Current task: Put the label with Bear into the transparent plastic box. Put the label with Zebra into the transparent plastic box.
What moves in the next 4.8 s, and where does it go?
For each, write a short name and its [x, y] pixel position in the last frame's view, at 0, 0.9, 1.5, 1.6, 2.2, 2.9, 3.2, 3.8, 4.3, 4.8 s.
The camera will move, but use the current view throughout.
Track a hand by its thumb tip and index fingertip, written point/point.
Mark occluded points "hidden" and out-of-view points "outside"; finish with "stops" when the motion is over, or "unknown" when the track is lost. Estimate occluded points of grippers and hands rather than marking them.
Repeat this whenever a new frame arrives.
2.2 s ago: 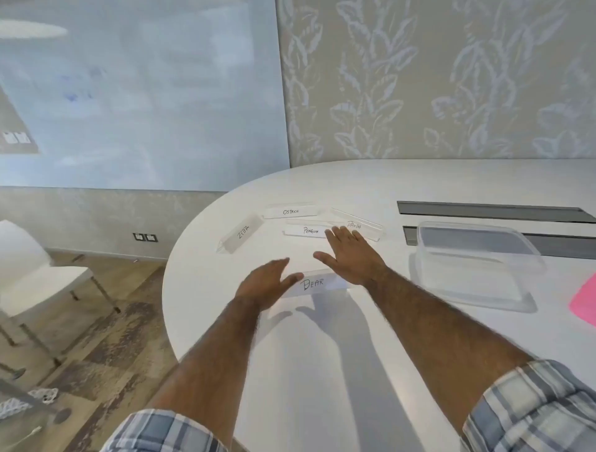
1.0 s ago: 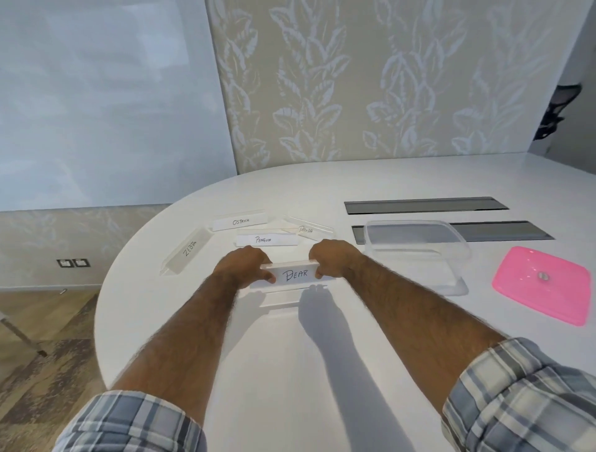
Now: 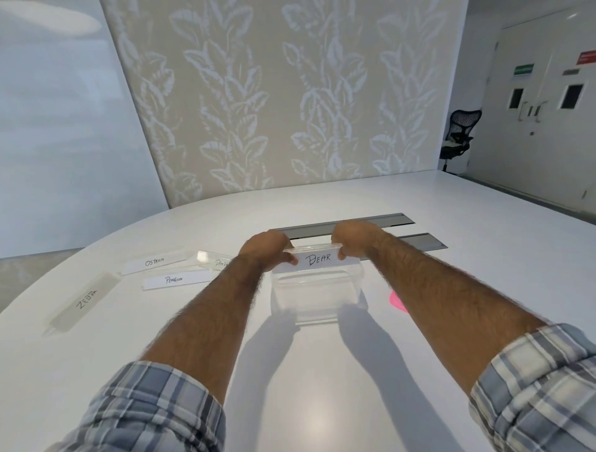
Bear label: [317, 259] [321, 278] [322, 291] stops
left hand: [296, 262]/[291, 250] [298, 281]/[297, 276] [294, 283]/[296, 284] [299, 283]/[299, 280] [240, 252]/[233, 237] [67, 295]/[55, 282] [65, 311]/[42, 307] [74, 312]/[63, 308] [62, 325]/[64, 313] [57, 319]/[64, 306]
right hand: [343, 257]/[337, 241] [344, 272]/[347, 268] [341, 286]/[343, 274] [339, 284]/[342, 274] [276, 253]/[287, 240] [114, 280]/[127, 251] [83, 279]/[97, 248] [87, 284]/[92, 258] [105, 301]/[103, 288] [110, 301]/[108, 294]

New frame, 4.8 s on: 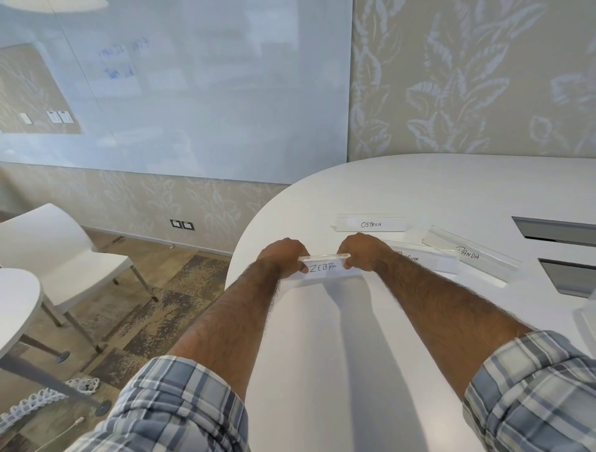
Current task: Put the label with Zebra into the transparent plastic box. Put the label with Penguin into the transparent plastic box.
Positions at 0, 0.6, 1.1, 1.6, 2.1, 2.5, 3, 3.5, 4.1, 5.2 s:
Zebra label: [323, 267] [418, 237] outside outside outside outside outside stops
left hand: [304, 270]/[306, 257] [397, 240]/[400, 228] outside outside outside outside outside outside [498, 262]/[478, 230] [393, 250]/[390, 231]
right hand: [348, 265]/[342, 254] [456, 242]/[446, 226] outside outside outside outside outside outside outside [447, 259]/[450, 245]

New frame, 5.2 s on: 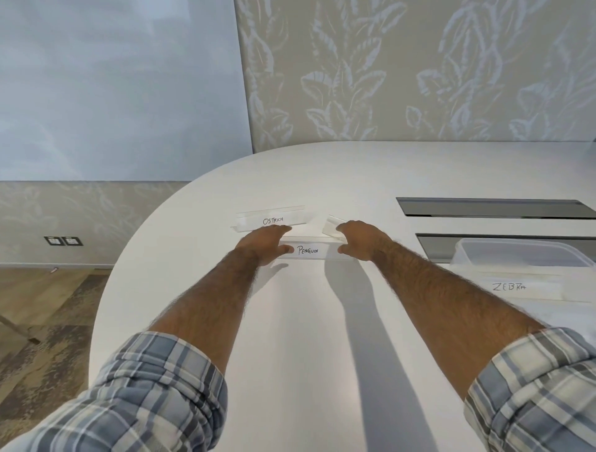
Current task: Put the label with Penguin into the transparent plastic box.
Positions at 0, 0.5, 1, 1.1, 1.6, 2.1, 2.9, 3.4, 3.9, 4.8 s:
Penguin label: [310, 250] [309, 257] [311, 264] [313, 264] [348, 245] [459, 232] [539, 258] [515, 274] [507, 282] [503, 284]
left hand: [291, 247]/[289, 226] [289, 261]/[287, 245] [291, 268]/[292, 251] [292, 268]/[294, 252] [322, 252]/[325, 237] [436, 238]/[435, 221] [516, 260]/[506, 242] [494, 273]/[485, 255] [486, 280]/[480, 264] [497, 244]/[488, 230]
right hand: [341, 248]/[344, 233] [335, 261]/[335, 247] [337, 267]/[336, 249] [339, 267]/[338, 248] [380, 249]/[376, 229] [510, 237]/[498, 208] [592, 263]/[575, 238] [564, 276]/[550, 255] [558, 286]/[543, 265] [529, 252]/[527, 241]

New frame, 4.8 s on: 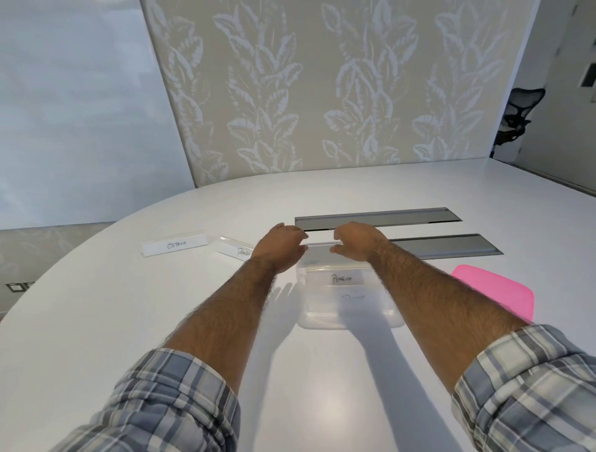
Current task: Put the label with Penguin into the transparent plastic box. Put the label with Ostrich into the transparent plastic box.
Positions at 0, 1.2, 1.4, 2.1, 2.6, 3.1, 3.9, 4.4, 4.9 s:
Ostrich label: [175, 244] [175, 244] [175, 244] [175, 246] [171, 253] [184, 239] [319, 249] [352, 269] [353, 281]
left hand: [305, 244]/[306, 234] [132, 241]/[127, 222] [141, 240]/[139, 222] [153, 255]/[158, 241] [145, 261]/[152, 250] [157, 246]/[165, 231] [289, 258]/[293, 242] [321, 272]/[322, 255] [322, 281]/[321, 269]
right hand: [332, 248]/[340, 240] [190, 221]/[195, 215] [190, 224]/[194, 218] [192, 245]/[197, 236] [192, 252]/[194, 241] [213, 240]/[211, 229] [354, 249]/[348, 232] [383, 268]/[377, 252] [384, 278]/[380, 267]

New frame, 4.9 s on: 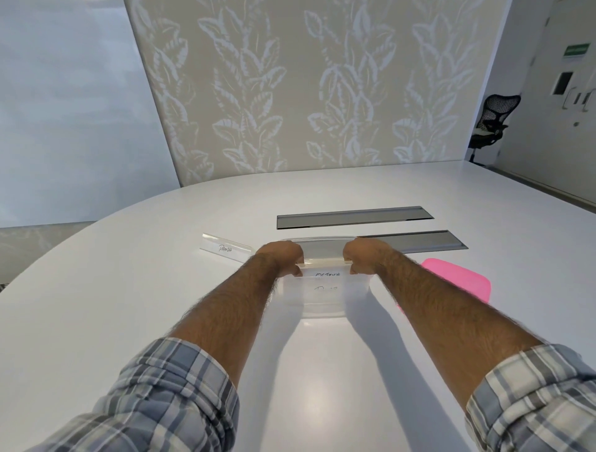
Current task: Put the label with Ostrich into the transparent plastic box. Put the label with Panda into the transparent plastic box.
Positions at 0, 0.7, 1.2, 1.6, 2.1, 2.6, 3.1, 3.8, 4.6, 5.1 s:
Ostrich label: [326, 273] [325, 286] stops
Panda label: [225, 248] [225, 248] [225, 248] [225, 248] [225, 248] [225, 248] [225, 248] [225, 258] [219, 259] [227, 231]
left hand: [297, 274]/[297, 263] [296, 275]/[293, 276] [312, 262]/[307, 257] [269, 243]/[265, 213] [195, 230]/[193, 200] [192, 224]/[196, 202] [206, 233]/[213, 217] [202, 255]/[210, 243] [188, 256]/[198, 246] [193, 233]/[203, 222]
right hand: [355, 270]/[351, 260] [353, 279]/[355, 270] [335, 270]/[342, 262] [303, 244]/[315, 217] [238, 227]/[256, 202] [230, 235]/[252, 213] [236, 241]/[252, 230] [234, 259]/[244, 250] [237, 259]/[240, 245] [252, 234]/[253, 219]

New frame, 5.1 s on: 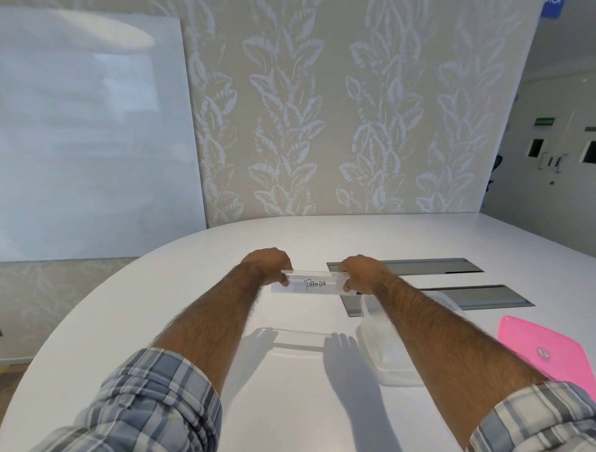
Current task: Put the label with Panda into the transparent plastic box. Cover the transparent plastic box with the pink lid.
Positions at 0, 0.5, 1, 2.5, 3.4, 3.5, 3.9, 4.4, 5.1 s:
Panda label: [315, 283] [394, 285] [425, 300] [412, 320] stops
left hand: [284, 285]/[289, 272] [365, 288]/[362, 273] [396, 303]/[391, 289] [382, 318]/[380, 307] [402, 289]/[390, 273] [400, 286]/[388, 265] [419, 288]/[400, 260] [519, 324]/[495, 286] [588, 405]/[534, 346]
right hand: [348, 288]/[343, 272] [431, 288]/[420, 271] [458, 299]/[445, 284] [443, 303]/[433, 304] [421, 307]/[420, 281] [423, 303]/[422, 273] [447, 302]/[445, 266] [563, 324]/[566, 283] [593, 342]/[583, 319]

